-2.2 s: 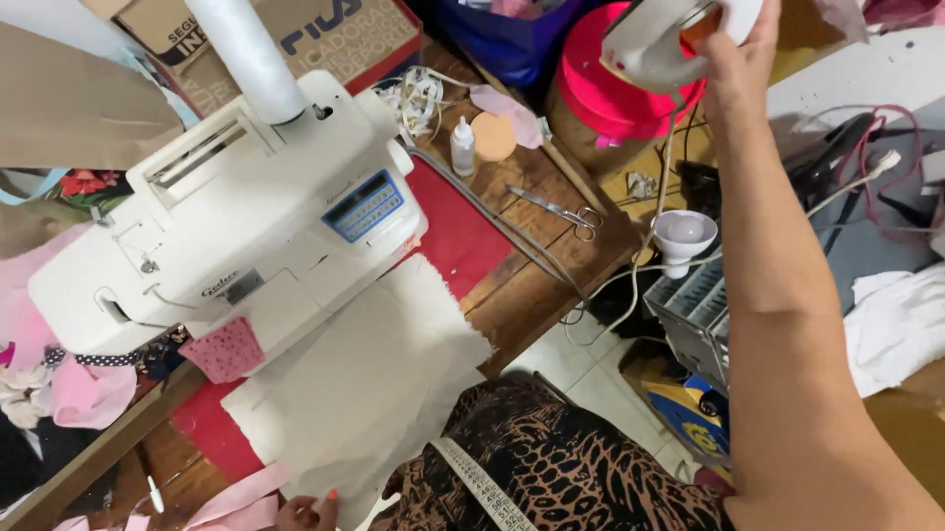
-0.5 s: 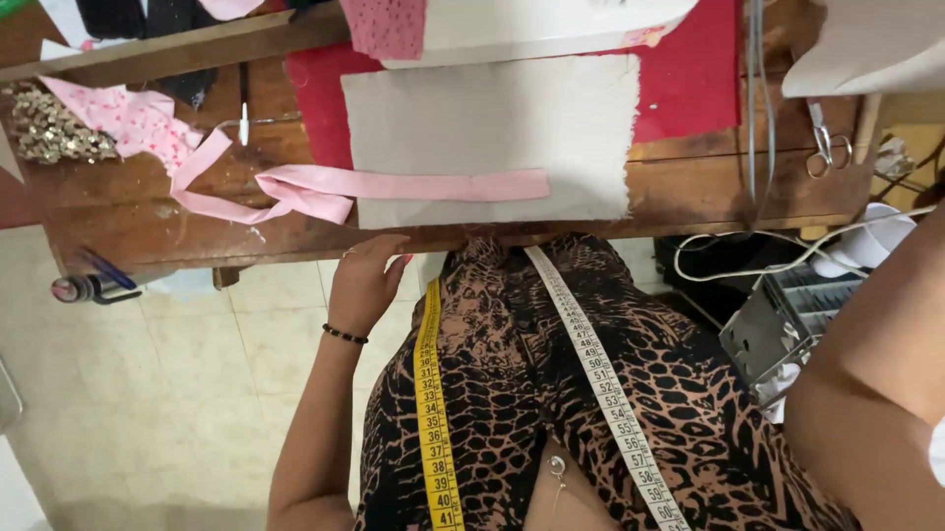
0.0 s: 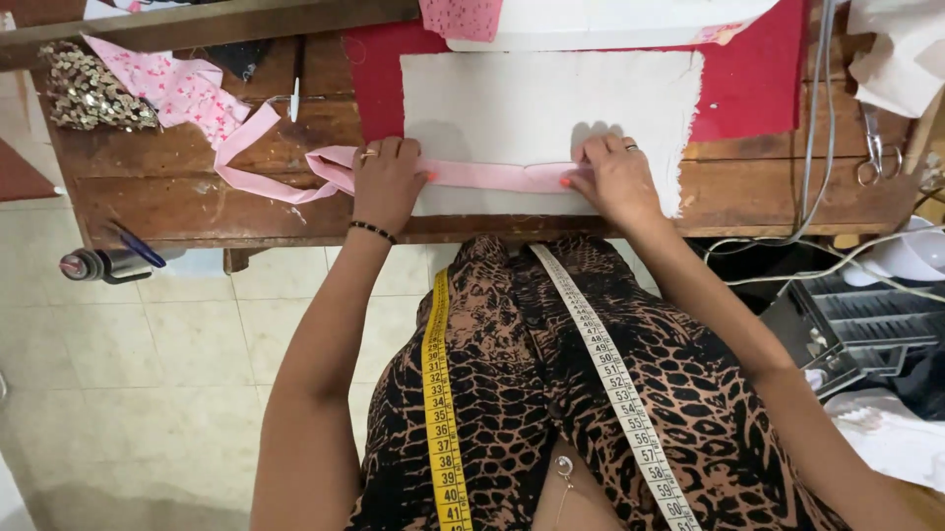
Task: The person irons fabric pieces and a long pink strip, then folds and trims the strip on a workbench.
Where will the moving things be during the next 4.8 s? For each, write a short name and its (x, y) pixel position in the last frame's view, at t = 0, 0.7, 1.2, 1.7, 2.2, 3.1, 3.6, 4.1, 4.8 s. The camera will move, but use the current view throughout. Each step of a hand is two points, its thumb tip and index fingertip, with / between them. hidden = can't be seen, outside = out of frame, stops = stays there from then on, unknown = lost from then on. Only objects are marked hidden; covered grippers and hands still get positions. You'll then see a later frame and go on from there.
long pink fabric strip: (428, 173) (463, 186) (485, 225) (208, 212) (179, 179) (200, 200) (213, 213) outside (246, 304)
rectangular off-white cloth: (546, 125) (546, 125) (546, 125) (519, 133) (498, 170) outside (923, 15) (870, 54) (870, 54)
left hand: (424, 176)/(415, 155) (456, 209)/(444, 187) (423, 255)/(380, 243) (142, 43)/(168, 106) (113, 49)/(105, 93) unknown
right hand: (572, 180)/(581, 161) (658, 138)/(660, 131) (821, 150)/(816, 160) (618, 145)/(629, 141) (582, 195)/(589, 180) outside (850, 77)/(862, 45) (693, 98)/(694, 84) (374, 218)/(393, 242)

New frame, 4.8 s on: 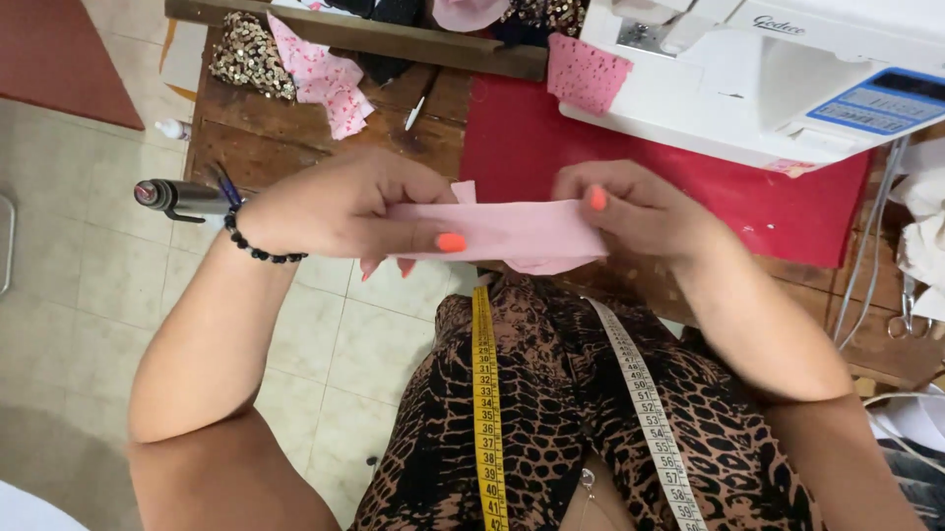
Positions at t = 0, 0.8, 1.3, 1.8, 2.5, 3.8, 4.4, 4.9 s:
long pink fabric strip: (509, 233) (567, 259) (527, 180) (492, 185) (509, 177) (530, 181) (495, 171) (468, 167)
left hand: (457, 246)/(449, 252) (296, 210)/(294, 212) (174, 184)/(166, 157) (176, 151)/(183, 171) (372, 139)/(361, 122) (510, 193)/(523, 182) (531, 204)/(546, 188) (554, 208)/(541, 192)

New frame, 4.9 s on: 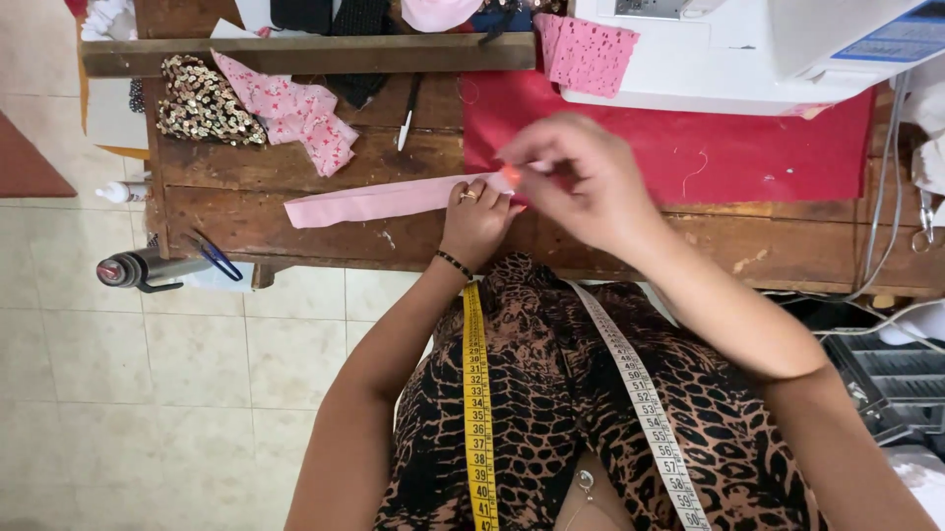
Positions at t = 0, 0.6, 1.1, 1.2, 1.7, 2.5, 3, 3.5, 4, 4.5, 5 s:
long pink fabric strip: (428, 195) (444, 177) (467, 178) (470, 177) (447, 236) (490, 226) (507, 193) (477, 187) (455, 229) (419, 231) (415, 234)
left hand: (525, 207)/(508, 193) (469, 176)/(472, 181) (439, 163)/(453, 147) (439, 165)/(453, 144) (402, 153)/(409, 150) (486, 216)/(489, 223) (482, 222)/(502, 216) (404, 238)/(413, 245) (416, 248)/(427, 250) (402, 243)/(413, 249) (395, 239)/(406, 244)
right hand: (508, 174)/(503, 151) (496, 206)/(489, 170) (470, 208)/(487, 188) (482, 200)/(495, 183) (509, 205)/(494, 214) (496, 215)/(483, 214) (538, 140)/(531, 137) (655, 50)/(645, 42) (559, 115)/(550, 120) (487, 148)/(479, 136) (742, 172)/(738, 165)

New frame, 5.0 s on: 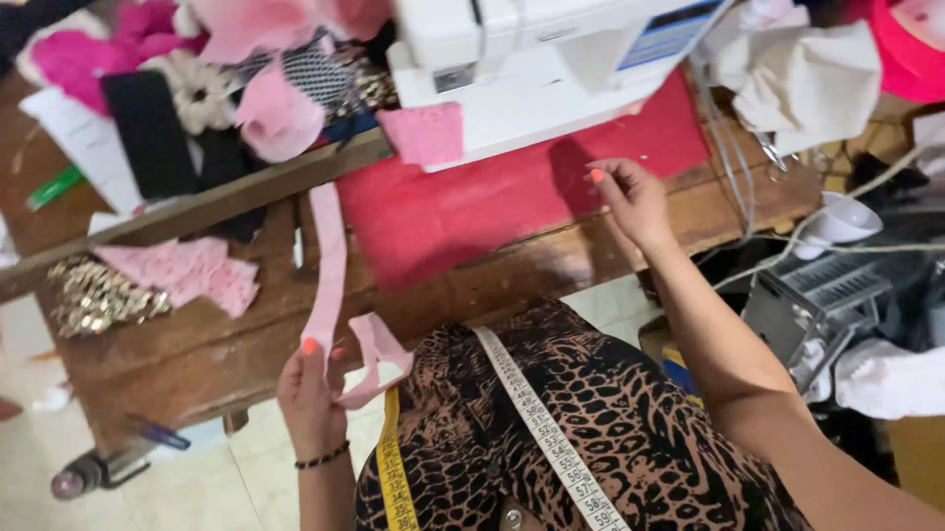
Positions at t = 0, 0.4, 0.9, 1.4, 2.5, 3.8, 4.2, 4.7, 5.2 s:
long pink fabric strip: (332, 332) (359, 310) (322, 352) (317, 362) (322, 382) (326, 383) (331, 397) (0, 503) (243, 336)
metal scissors: (774, 156) (774, 156) (753, 173) (500, 270) (357, 369) (347, 373) (344, 371) (363, 279) (399, 248)
left hand: (313, 345)/(327, 344) (333, 318)/(347, 335) (301, 359)/(325, 360) (297, 366)/(313, 362) (299, 374)/(319, 367) (307, 372)/(323, 370) (300, 377)/(318, 373) outside/(41, 460) (370, 330)/(369, 321)
right hand: (595, 173)/(592, 167) (794, 177)/(787, 162) (761, 203)/(758, 177) (565, 279)/(538, 267) (419, 377)/(430, 355) (403, 379)/(414, 354) (406, 377)/(417, 356) (420, 289)/(403, 273) (453, 260)/(434, 237)

